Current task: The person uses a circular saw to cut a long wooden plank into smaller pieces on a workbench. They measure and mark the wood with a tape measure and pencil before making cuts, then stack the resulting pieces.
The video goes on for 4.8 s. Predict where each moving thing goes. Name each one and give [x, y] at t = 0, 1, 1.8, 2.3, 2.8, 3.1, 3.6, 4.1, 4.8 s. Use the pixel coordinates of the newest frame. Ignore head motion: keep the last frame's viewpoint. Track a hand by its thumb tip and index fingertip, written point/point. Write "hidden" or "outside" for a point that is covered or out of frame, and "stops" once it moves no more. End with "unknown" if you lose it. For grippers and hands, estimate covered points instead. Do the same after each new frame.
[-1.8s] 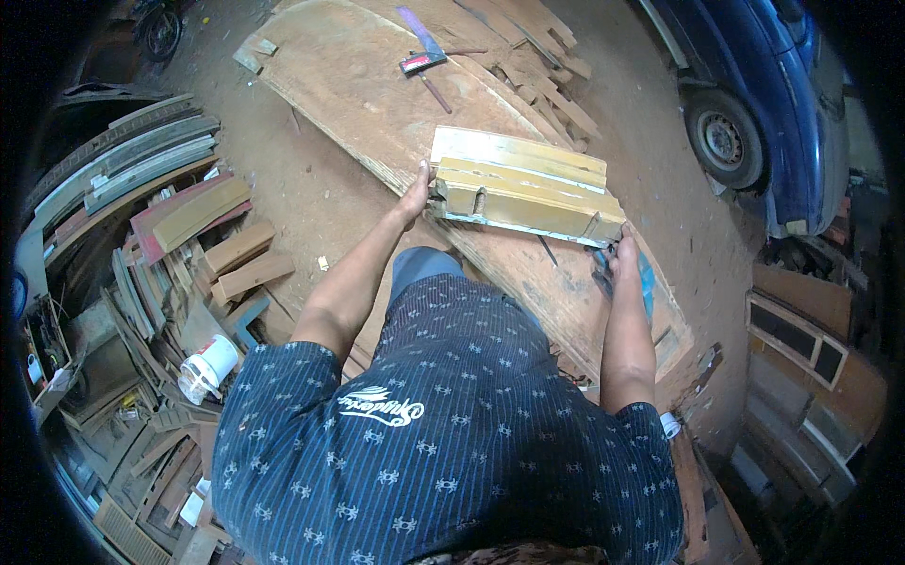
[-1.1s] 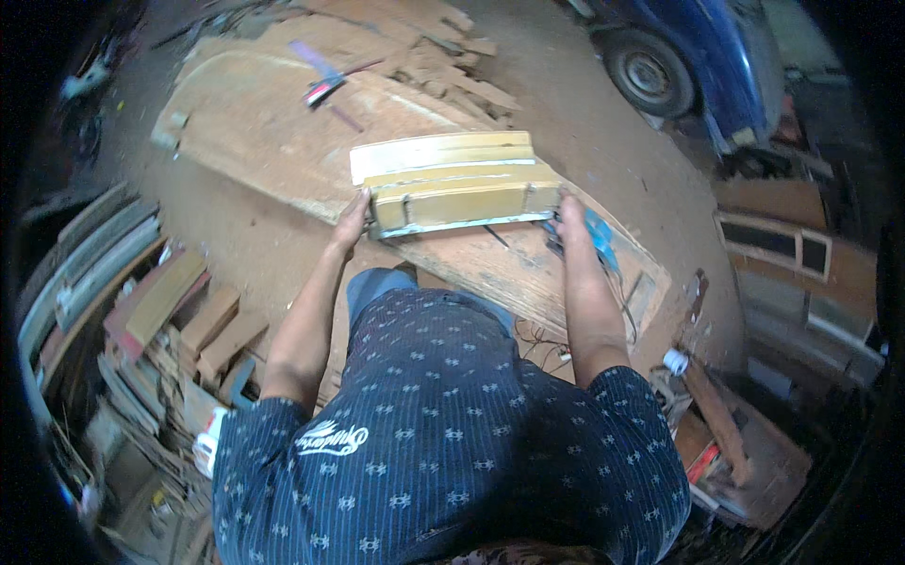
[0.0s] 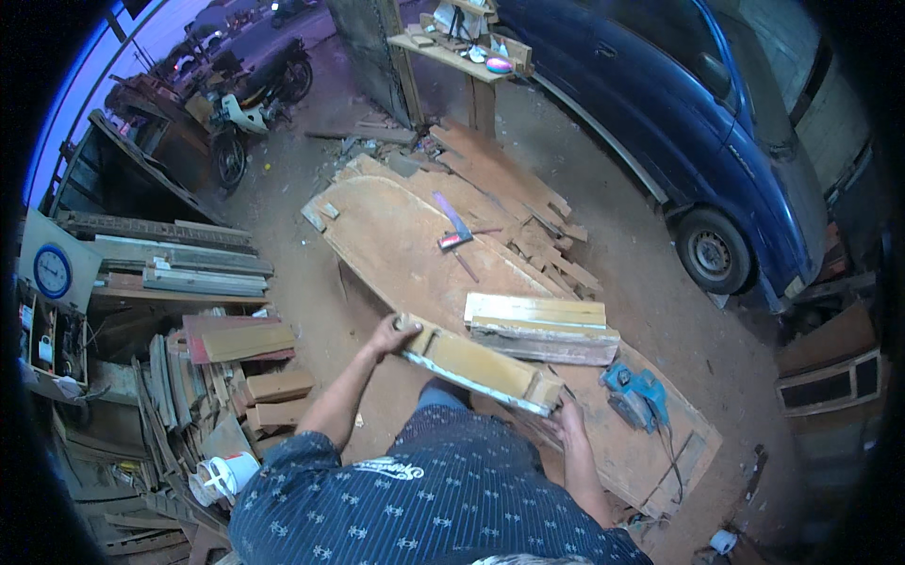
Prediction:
yellow painted wooden plank with tenon ends: [474, 367] [437, 301] [434, 293] [427, 280] stops
pink tape measure: [498, 65] [498, 65] [455, 147] [420, 223] [482, 283] [500, 306] [497, 317] stops
left hand: [422, 326]/[417, 323] [503, 95]/[495, 82] [524, 72]/[517, 67] [449, 260]/[455, 269] [382, 272]/[383, 274] stops
right hand: [562, 391]/[555, 390] [491, 334]/[495, 336] [501, 301]/[507, 307] [428, 266]/[448, 248] [484, 314]/[499, 315] [501, 335]/[517, 329] [488, 336]/[507, 328] stops

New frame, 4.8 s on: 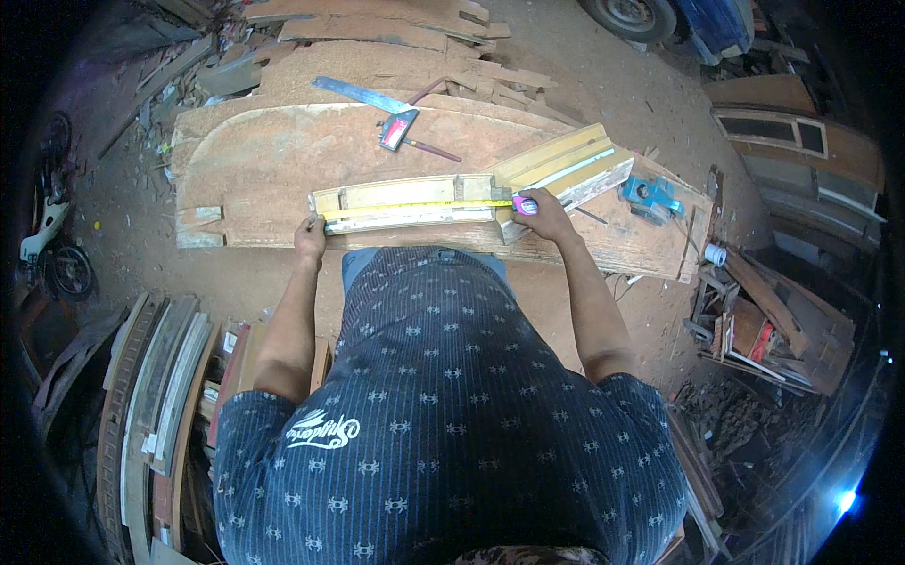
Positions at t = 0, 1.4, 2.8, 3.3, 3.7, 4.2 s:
yellow painted wooden plank with tenon ends: [410, 202] [416, 201] [318, 194] [327, 200] [327, 200] [339, 185]
pink tape measure: [526, 205] [494, 147] [487, 149] stops
long-handled metal pincers: [424, 144] [424, 144] [419, 143] [403, 185] [438, 221] [388, 207]
left hand: [322, 217]/[320, 216] [419, 228]/[418, 172] [337, 182]/[297, 215] [377, 183]/[408, 169] [427, 210]/[441, 204] [396, 216]/[376, 229]
right hand: [514, 218]/[523, 196] [483, 160]/[496, 138] [426, 154]/[430, 143] [438, 203]/[447, 195] [454, 243]/[459, 228] [435, 216]/[418, 190]

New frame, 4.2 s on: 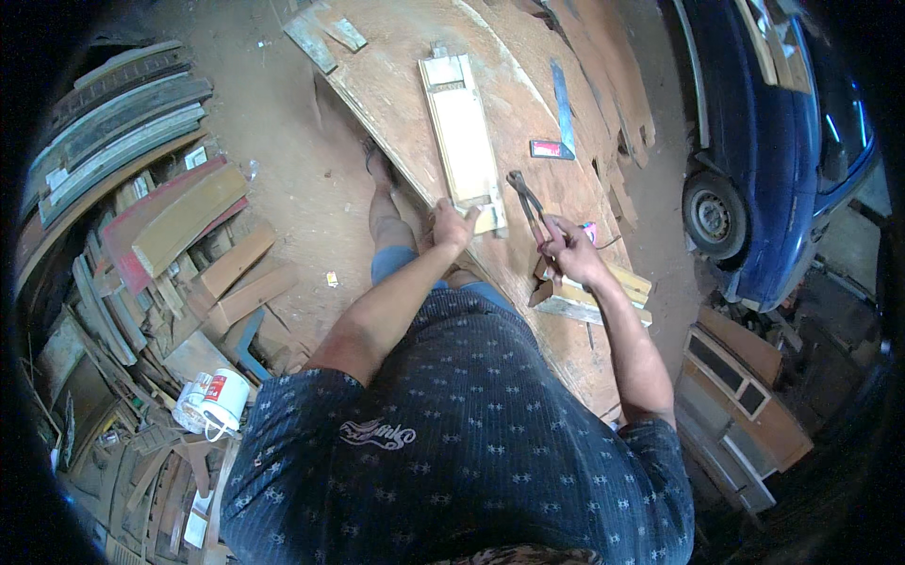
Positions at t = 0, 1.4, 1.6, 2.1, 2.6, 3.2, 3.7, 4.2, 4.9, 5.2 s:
long-handled metal pincers: [534, 215] [490, 111] [495, 138] [483, 138] [475, 120] [480, 116] [479, 161] [512, 214] [518, 200] [520, 230]
left hand: [480, 211]/[448, 202] [474, 87]/[460, 59] [475, 89]/[461, 62] [470, 88]/[458, 58] [469, 90]/[459, 60] [468, 90]/[456, 58] [477, 125]/[466, 120] [504, 121]/[496, 118] stops
right hand: [547, 253]/[544, 221] [504, 141]/[508, 149] [506, 182]/[510, 170] [478, 174]/[481, 181] [471, 152]/[461, 165] [477, 143]/[468, 161] [465, 204]/[468, 213] [521, 265]/[522, 256] [520, 231]/[531, 248] [529, 260]/[540, 249]

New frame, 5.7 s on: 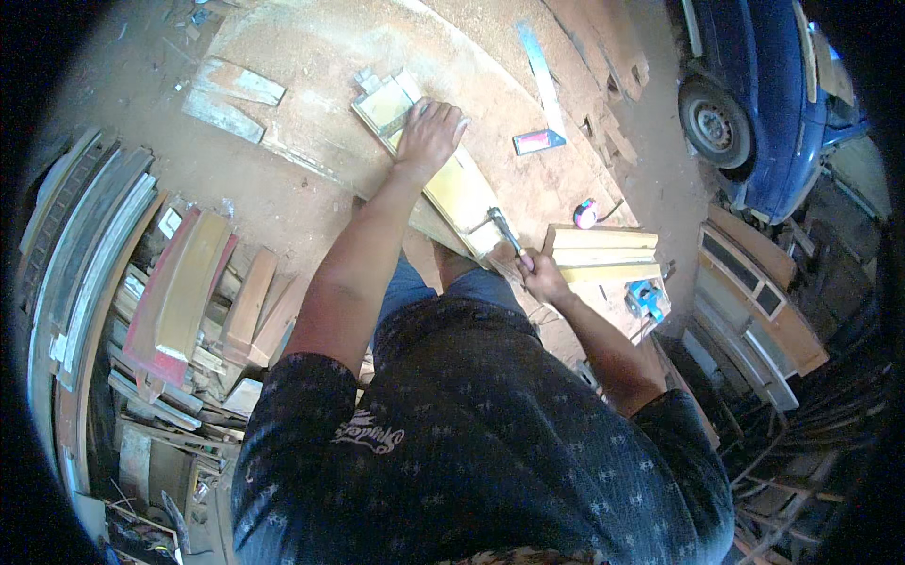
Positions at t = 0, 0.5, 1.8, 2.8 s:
yellow painted wooden plank with tenon ends: [444, 178] [441, 172] [432, 213] [432, 213]
long-handled metal pincers: [509, 236] [498, 235] [406, 345] [503, 227]
left hand: [467, 123]/[454, 118] [461, 121]/[450, 115] [302, 357]/[307, 360] [294, 354]/[305, 332]
right hand: [518, 264]/[523, 269] [499, 261]/[505, 268] [432, 358]/[419, 335] [497, 252]/[509, 243]

